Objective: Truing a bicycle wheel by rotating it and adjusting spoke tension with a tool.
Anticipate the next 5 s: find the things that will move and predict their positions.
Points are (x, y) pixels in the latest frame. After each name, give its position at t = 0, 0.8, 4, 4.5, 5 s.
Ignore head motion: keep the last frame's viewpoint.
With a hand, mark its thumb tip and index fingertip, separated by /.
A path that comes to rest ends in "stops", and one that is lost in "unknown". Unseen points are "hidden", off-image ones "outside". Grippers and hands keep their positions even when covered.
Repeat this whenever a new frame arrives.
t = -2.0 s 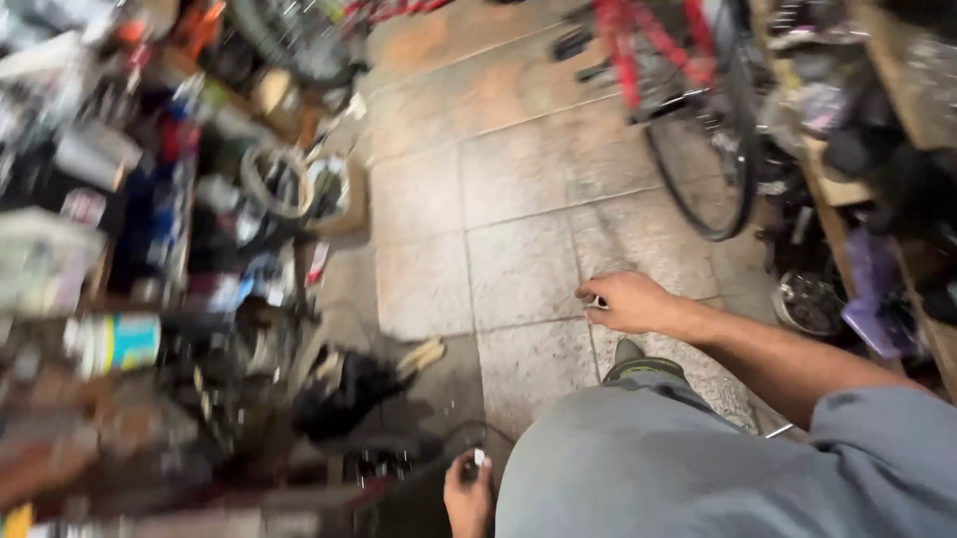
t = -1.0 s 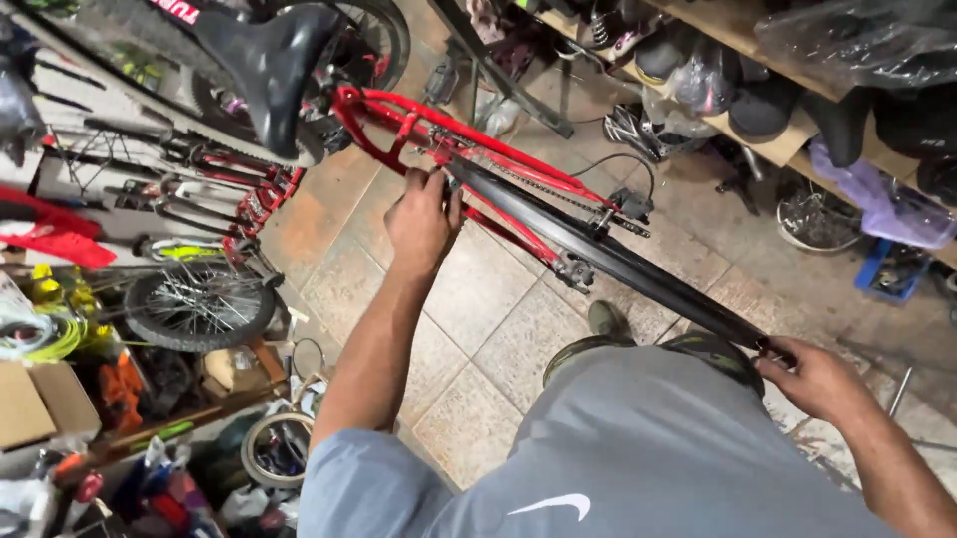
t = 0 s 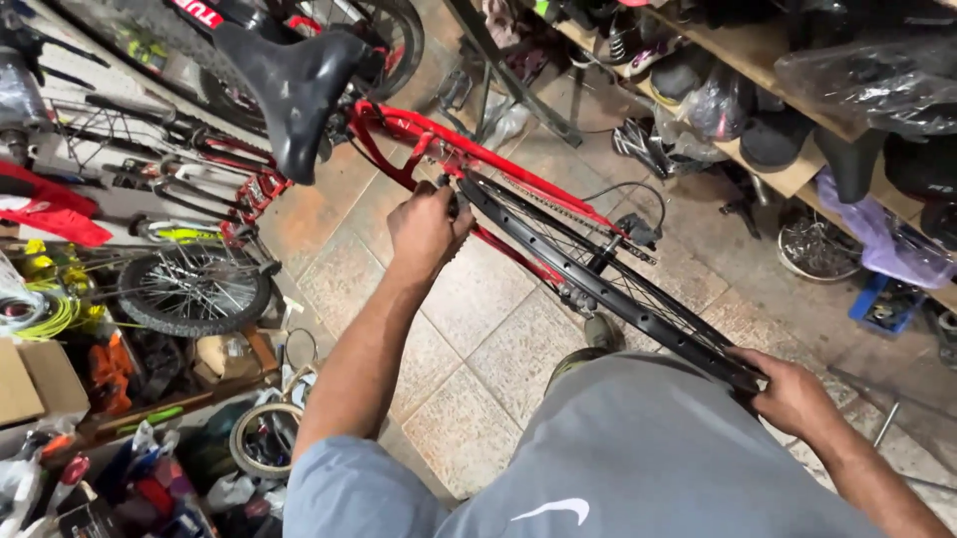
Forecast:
black tireless bicycle wheel: (601, 276) (603, 279) (587, 252) stops
round metal spoke wrench: (447, 191) (468, 169) hidden hidden hidden
left hand: (463, 205)/(450, 211) (482, 174)/(463, 169) unknown
right hand: (742, 394)/(727, 349) (745, 394)/(727, 353) outside outside outside

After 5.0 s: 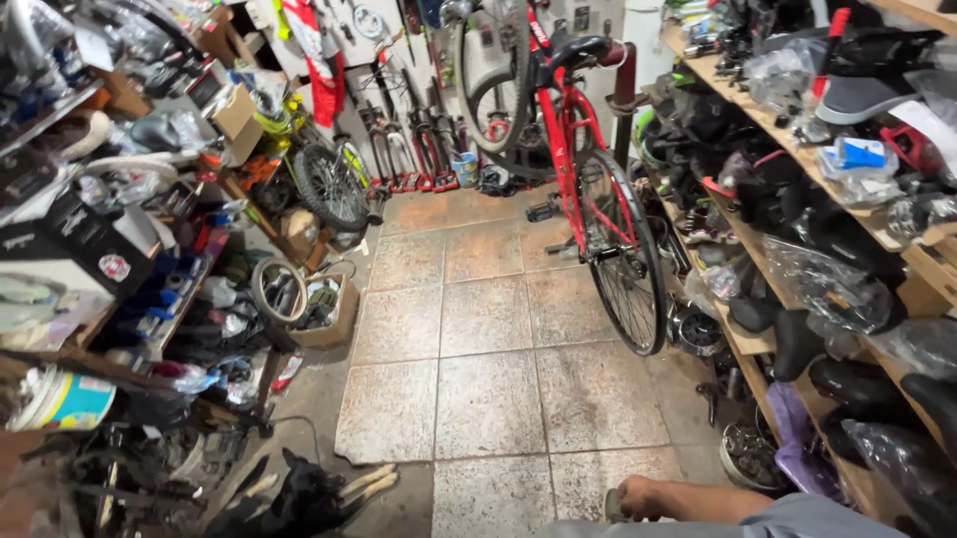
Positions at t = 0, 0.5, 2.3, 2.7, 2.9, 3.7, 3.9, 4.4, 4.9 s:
black tireless bicycle wheel: (619, 251) (619, 251) (619, 251) (619, 251) (619, 251) (606, 258) (602, 261) (620, 196) (614, 208)
left hand: (361, 536)/(343, 506) (415, 395)/(393, 378) unknown
right hand: (627, 509)/(623, 515) (604, 453)/(600, 448) (651, 360)/(648, 361) (624, 301)/(624, 311) (622, 303)/(625, 313) (627, 300)/(628, 310) (627, 302)/(628, 317) (667, 242)/(659, 245) (652, 289)/(663, 287)

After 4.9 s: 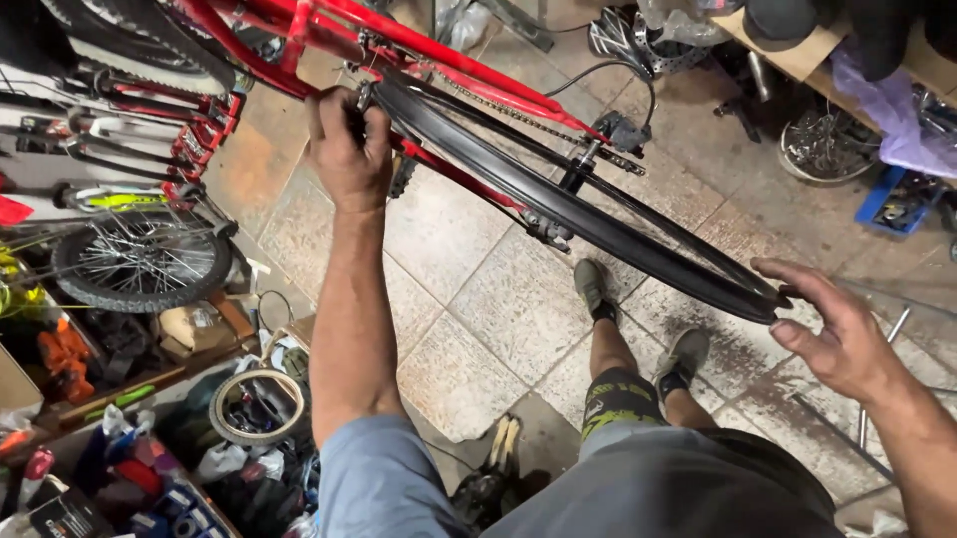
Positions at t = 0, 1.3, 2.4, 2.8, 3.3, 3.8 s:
right hand: (779, 329)/(767, 264) (764, 330)/(771, 283) (767, 333)/(776, 286) (767, 333)/(777, 286) (768, 332)/(778, 287) (752, 341)/(768, 286)

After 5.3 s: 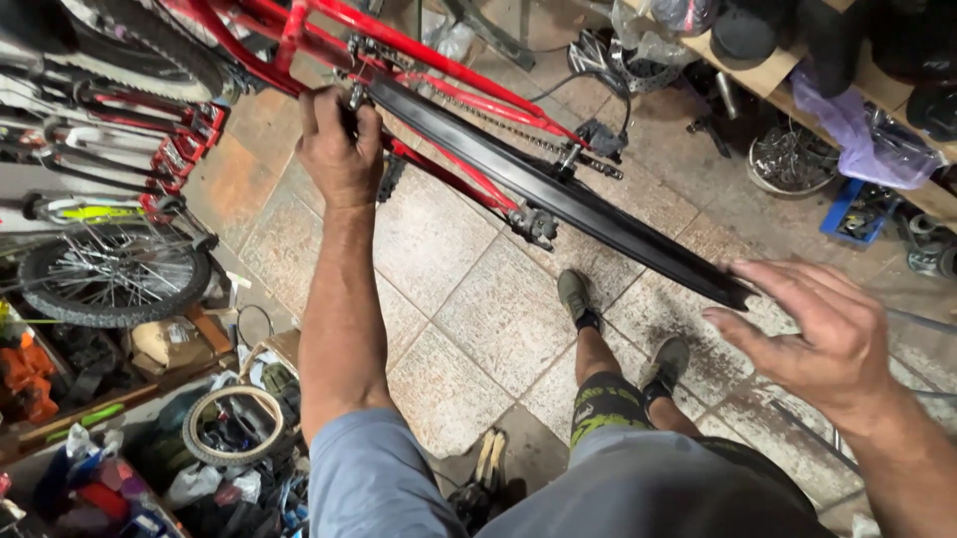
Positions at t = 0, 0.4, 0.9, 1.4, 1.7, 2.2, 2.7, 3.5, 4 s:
black tireless bicycle wheel: (559, 188) (556, 191) (558, 194) (559, 192) (558, 191) (512, 195) (447, 217) (446, 232) (456, 225)
round metal spoke wrench: (356, 97) (355, 99) (356, 100) (358, 99) (360, 102) (340, 123) (442, 214) (511, 185) (505, 176)
left hand: (355, 102)/(346, 101) (357, 101)/(346, 102) (354, 102)/(346, 102) (357, 103)/(346, 103) (358, 104)/(348, 102) (346, 128)/(337, 126) (465, 218)/(433, 199) (534, 185)/(490, 177) (529, 174)/(486, 168)
right hand: (713, 318)/(741, 268) (640, 287)/(661, 225) (622, 273)/(629, 212) (738, 330)/(749, 276) (742, 318)/(742, 274) (769, 239)/(750, 201) (435, 199)/(434, 165) (488, 240)/(481, 195) (508, 222)/(502, 186)

